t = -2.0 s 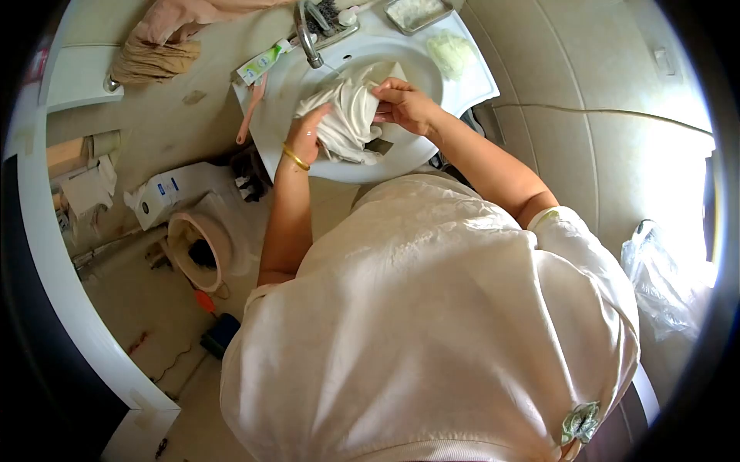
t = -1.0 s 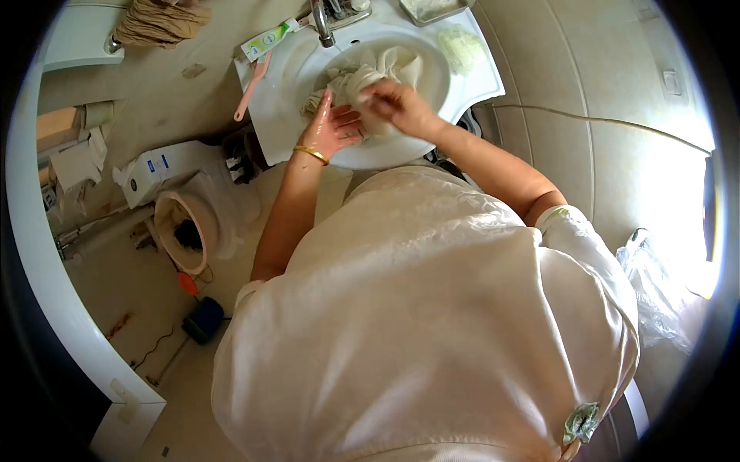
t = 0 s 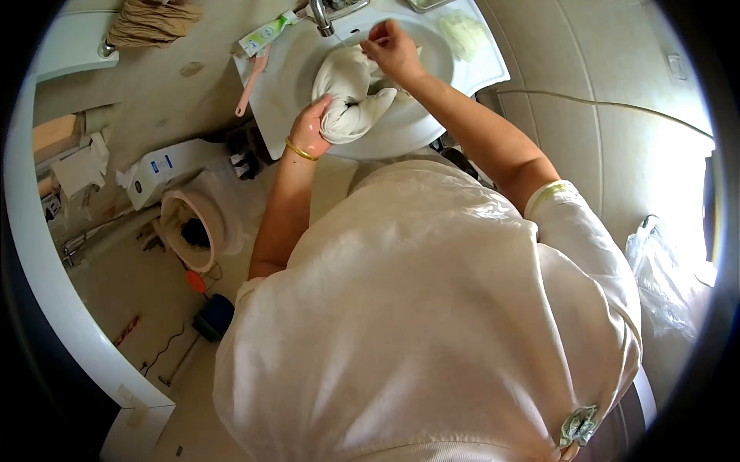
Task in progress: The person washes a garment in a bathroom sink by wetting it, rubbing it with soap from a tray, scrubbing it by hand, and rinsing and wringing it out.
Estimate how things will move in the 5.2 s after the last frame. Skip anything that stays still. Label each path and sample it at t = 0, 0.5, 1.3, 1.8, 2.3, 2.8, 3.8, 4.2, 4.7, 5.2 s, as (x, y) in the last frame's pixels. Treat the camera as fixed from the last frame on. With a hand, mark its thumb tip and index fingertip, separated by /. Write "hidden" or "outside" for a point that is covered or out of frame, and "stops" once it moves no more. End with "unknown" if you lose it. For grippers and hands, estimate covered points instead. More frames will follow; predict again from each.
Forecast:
white garment: (350, 95) (343, 90) (340, 92) (358, 80) (356, 82) (355, 89) (363, 88) (366, 89) (370, 89) (358, 81)
left hand: (328, 96)/(344, 91) (271, 87)/(290, 76) (273, 98)/(302, 80) (295, 101)/(287, 105) (310, 86)/(323, 78) (323, 82)/(342, 78) (352, 58)/(359, 64) (349, 61)/(358, 62) (340, 59)/(352, 58) (339, 66)/(353, 70)
right hand: (365, 40)/(369, 38) (387, 99)/(386, 95) (371, 93)/(371, 87) (384, 66)/(380, 66) (380, 127)/(374, 121) (358, 95)/(354, 86) (388, 39)/(384, 31) (396, 95)/(391, 81) (392, 68)/(385, 53) (320, 136)/(309, 130)

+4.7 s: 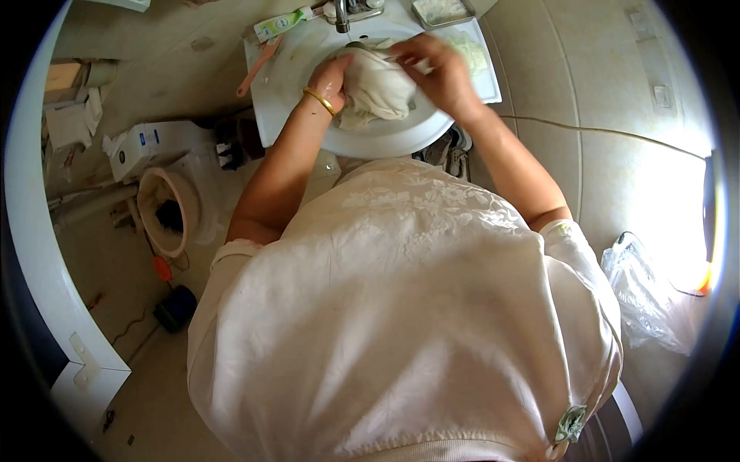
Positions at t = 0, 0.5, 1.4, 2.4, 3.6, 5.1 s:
white garment: (376, 84) (365, 76) (362, 87) (389, 69) (369, 65) (366, 61)
left hand: (351, 54)/(362, 56) (348, 62)/(359, 69) (333, 65)/(347, 61) (361, 85)/(407, 109) (363, 68)/(378, 61) (356, 66)/(373, 55)
right hand: (402, 65)/(399, 51) (324, 116)/(315, 109) (379, 67)/(381, 50) (453, 46)/(431, 38) (399, 45)/(402, 48) (431, 6)/outside

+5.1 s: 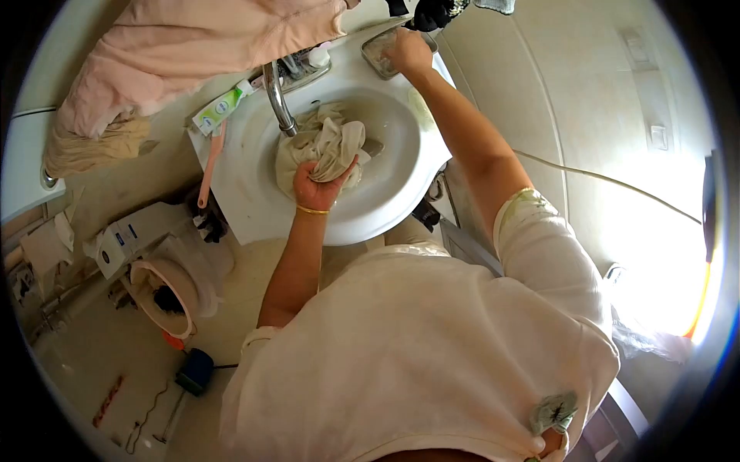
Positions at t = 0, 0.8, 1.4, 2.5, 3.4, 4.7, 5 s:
white garment: (325, 150) (324, 148) (316, 144) (303, 158) stops
left hand: (315, 162)/(330, 137) (314, 150)/(331, 129) (312, 149)/(325, 138) (322, 142)/(336, 133) (337, 149)/(338, 138) (321, 142)/(338, 130) (326, 145)/(343, 134)
right hand: (386, 51)/(397, 38) (356, 99)/(356, 98) (343, 163)/(337, 146) (317, 134)/(328, 135) (310, 158)/(322, 145) (319, 142)/(330, 134) (314, 176)/(327, 164)

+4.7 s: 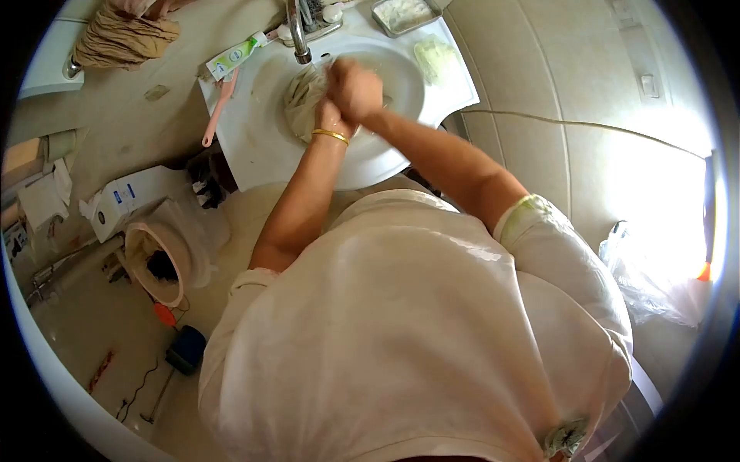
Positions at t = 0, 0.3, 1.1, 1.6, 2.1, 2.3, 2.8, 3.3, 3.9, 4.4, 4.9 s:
white garment: (310, 95) (312, 92) (329, 95) (330, 94) (325, 91) (336, 89) (327, 92) (323, 93) (326, 98) (314, 90) (317, 84)
left hand: (330, 82)/(346, 74) (335, 83)/(352, 74) (318, 88)/(336, 82) (318, 80)/(337, 75) (340, 79)/(352, 71) (335, 79)/(348, 71) (336, 71)/(355, 70) (330, 80)/(349, 77) (332, 78)/(351, 74) (328, 74)/(348, 69) (350, 92)/(349, 77)
right hand: (330, 73)/(340, 70) (323, 105)/(335, 96) (328, 13)/(329, 7) (344, 57)/(341, 70) (341, 49)/(355, 43) (352, 56)/(340, 70) (351, 61)/(358, 55) (324, 102)/(332, 94) (331, 52)/(342, 57) (329, 65)/(338, 66) (329, 62)/(342, 65)

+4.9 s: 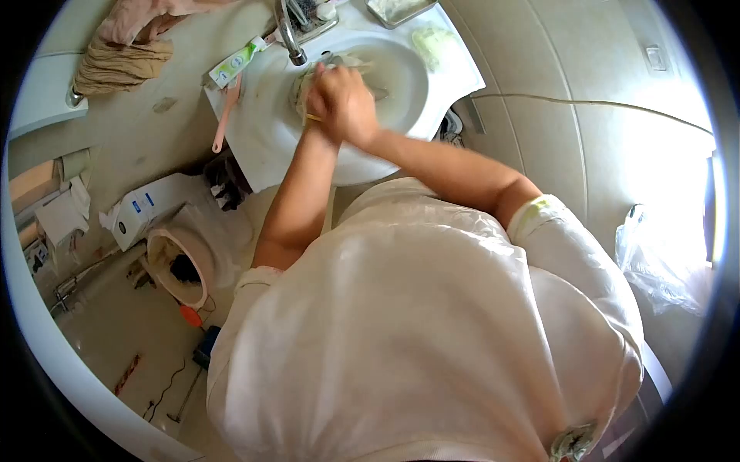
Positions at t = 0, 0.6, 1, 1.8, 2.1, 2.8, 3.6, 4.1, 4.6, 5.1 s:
white garment: (314, 83) (330, 89) (348, 80) (345, 78) (347, 82) (329, 82) (336, 95) (334, 79) (340, 89) (333, 81)
left hand: (350, 88)/(347, 73) (332, 61)/(351, 56) (327, 53)/(348, 42) (313, 57)/(333, 44) (323, 63)/(345, 53) (328, 71)/(344, 70) (338, 71)/(352, 70) (335, 73)/(351, 70) (339, 70)/(355, 68) (325, 71)/(348, 69)
right hand: (322, 61)/(337, 62) (331, 42)/(342, 46) (369, 23)/(382, 26) (326, 141)/(316, 153) (377, 48)/(358, 73) (336, 77)/(341, 63) (370, 70)/(381, 66) (341, 74)/(351, 73) (358, 47)/(362, 54) (336, 89)/(342, 80)

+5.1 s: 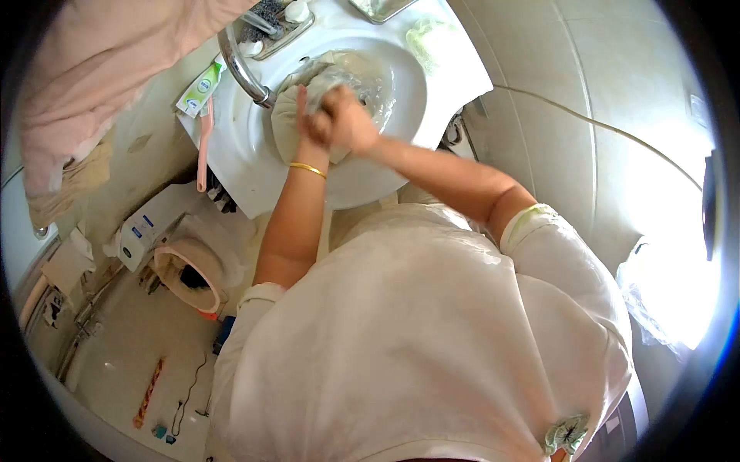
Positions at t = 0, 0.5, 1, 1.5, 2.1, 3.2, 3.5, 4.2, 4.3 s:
white garment: (314, 102) (313, 105) (317, 116) (311, 108) (319, 114) (321, 115) (330, 114) (345, 131) (345, 132)
left hand: (304, 88)/(331, 81) (315, 103)/(332, 89) (313, 95)/(326, 89) (310, 92)/(327, 87) (311, 97)/(326, 90) (304, 99)/(329, 95) (308, 106)/(324, 88) (303, 167)/(303, 123) (304, 169)/(304, 126)
right hand: (319, 115)/(325, 99) (310, 102)/(315, 93) (348, 83)/(356, 83) (320, 85)/(327, 65) (353, 87)/(362, 76) (316, 105)/(327, 96) (340, 83)/(336, 76) (432, 97)/(425, 73) (434, 96)/(425, 71)

